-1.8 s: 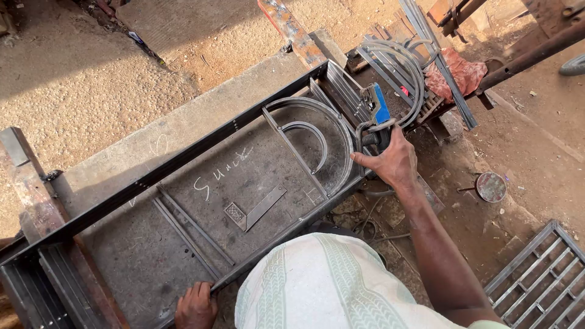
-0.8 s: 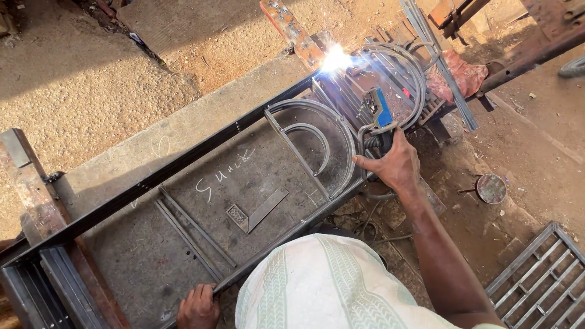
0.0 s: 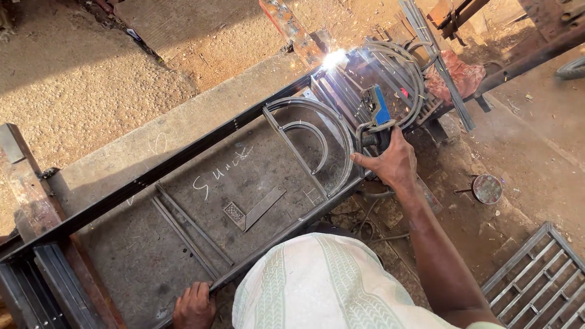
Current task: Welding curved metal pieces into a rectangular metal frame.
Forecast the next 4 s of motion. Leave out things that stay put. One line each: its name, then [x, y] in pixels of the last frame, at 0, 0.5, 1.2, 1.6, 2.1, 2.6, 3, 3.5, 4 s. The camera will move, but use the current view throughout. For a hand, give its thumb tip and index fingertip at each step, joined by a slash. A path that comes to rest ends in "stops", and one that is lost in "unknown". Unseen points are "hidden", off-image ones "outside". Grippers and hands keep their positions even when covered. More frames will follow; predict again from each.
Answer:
blue and black welding electrode holder: [378, 119] [377, 120] [407, 145] [408, 198] [400, 215] [394, 214] [394, 210] stops
left hand: [209, 296]/[208, 288] [205, 296]/[204, 295] [206, 203]/[189, 182] [188, 103]/[177, 93] [183, 92]/[174, 91] stops
right hand: [353, 157]/[386, 129] [352, 158]/[389, 125] [370, 176]/[404, 157] [364, 223]/[401, 202] [354, 238]/[394, 224] [351, 234]/[389, 216] stops

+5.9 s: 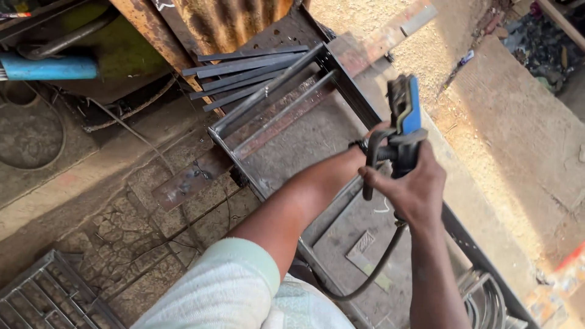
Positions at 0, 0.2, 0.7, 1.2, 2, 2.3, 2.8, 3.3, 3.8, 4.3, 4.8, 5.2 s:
blue and black welding electrode holder: [406, 126] [392, 124] [390, 125] [392, 125] [389, 124] [401, 126] [361, 169] [293, 178] [291, 178] [289, 176] [294, 169] [295, 167]
left hand: [398, 125]/[410, 131] [398, 121]/[408, 130] [404, 138]/[407, 139] [395, 134]/[405, 133] [401, 136]/[404, 139] [406, 158]/[411, 158] [302, 230]/[291, 218] [285, 201]/[286, 204] [283, 200]/[286, 207] [282, 201]/[288, 205] [279, 204]/[287, 206] [282, 199]/[287, 202]
right hand: [366, 169]/[398, 146] [356, 167]/[388, 143] [354, 169]/[384, 141] [356, 168]/[385, 140] [355, 169]/[384, 144] [364, 171]/[392, 145] [341, 226]/[361, 184] [289, 236]/[306, 190] [285, 234]/[301, 188] [284, 230]/[297, 185] [289, 225]/[305, 181] [288, 226]/[306, 180]

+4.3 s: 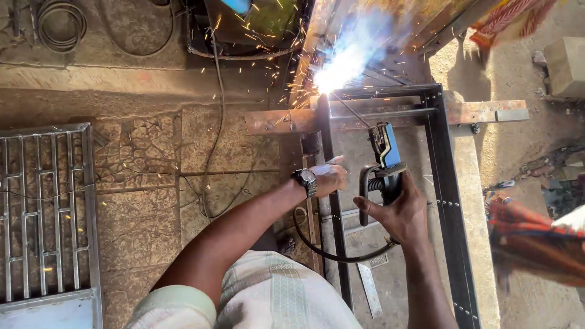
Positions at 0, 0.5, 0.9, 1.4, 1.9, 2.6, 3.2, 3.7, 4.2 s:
blue and black welding electrode holder: [388, 163] [392, 161] [397, 159] [402, 159] [397, 158] [436, 183] outside outside hidden
left hand: [330, 184]/[334, 190] [327, 184]/[333, 190] [331, 182]/[334, 187] [333, 181]/[335, 186] [332, 179]/[335, 185] [340, 184]/[342, 190] [315, 183]/[329, 183] [309, 219]/[332, 196] [269, 207]/[283, 184]
right hand: [355, 201]/[386, 175] [359, 201]/[388, 176] [362, 200]/[390, 176] [371, 192]/[393, 174] [364, 193]/[391, 172] [388, 203]/[416, 188] outside outside outside

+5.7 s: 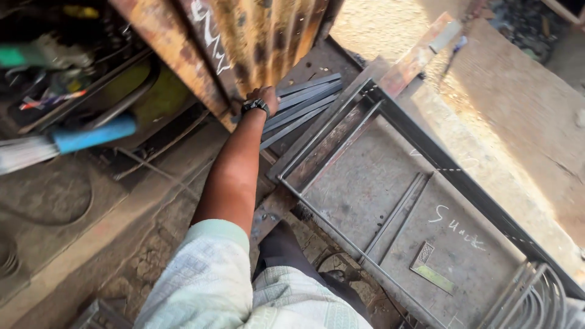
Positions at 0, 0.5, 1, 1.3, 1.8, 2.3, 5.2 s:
white and green tape measure: hidden hidden outside [393, 326] hidden hidden hidden
straight flat steel bar: hidden hidden [307, 116] [431, 305] [427, 305] [325, 242] [297, 182]
straight flat steel bar: hidden hidden [363, 117] outside outside outside outside
left hand: [280, 99]/[273, 92] [275, 93]/[275, 90] [310, 123]/[310, 129] [426, 313]/[415, 305] [411, 328]/[404, 326] [328, 268]/[323, 252] [311, 182]/[302, 168]

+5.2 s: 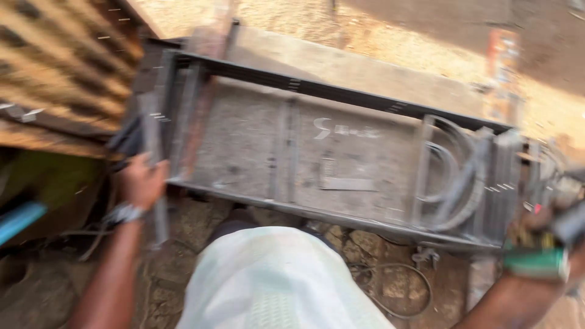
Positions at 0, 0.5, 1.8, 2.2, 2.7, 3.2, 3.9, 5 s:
blue and black welding electrode holder: hidden [389, 56] [327, 66] stops
white and green tape measure: hidden hidden [279, 99] [273, 80] [309, 172] [292, 97] [267, 79] [239, 136]
straight flat steel bar: [154, 169] [184, 130] [194, 127] [195, 127] [193, 125] [195, 125] [198, 132] [196, 127]
left hand: [165, 162]/[152, 156] [186, 129]/[179, 122] [197, 127]/[191, 122] [198, 127]/[192, 122] [196, 125]/[190, 118] [199, 125]/[192, 120] [203, 121]/[197, 116] [201, 116]/[195, 111]

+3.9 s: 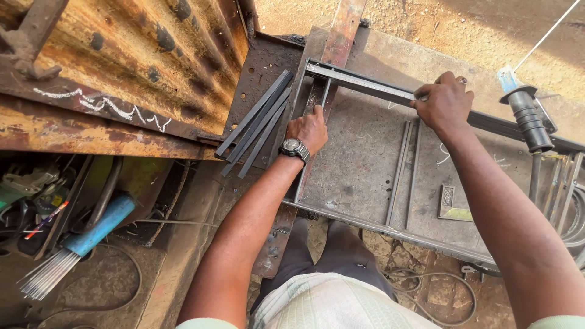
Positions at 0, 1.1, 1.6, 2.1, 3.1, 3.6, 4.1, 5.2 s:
blue and black welding electrode holder: [521, 106] [521, 106] [512, 98] [526, 90] [408, 150] [405, 152] [407, 155] [405, 151]
white and green tape measure: [424, 99] [389, 157] [351, 184] stops
straight flat steel bar: [314, 133] [314, 129] [305, 125] stops
left hand: [322, 123]/[316, 116] [323, 118]/[316, 112] [312, 114]/[307, 109] [310, 113]/[304, 106] [307, 113]/[301, 105] [306, 111]/[301, 105] [309, 114]/[302, 114] [307, 113]/[302, 106]
right hand: [411, 105]/[418, 98] [381, 164]/[379, 149] [481, 122]/[508, 113] [504, 124]/[543, 105] [383, 181]/[408, 148] stops

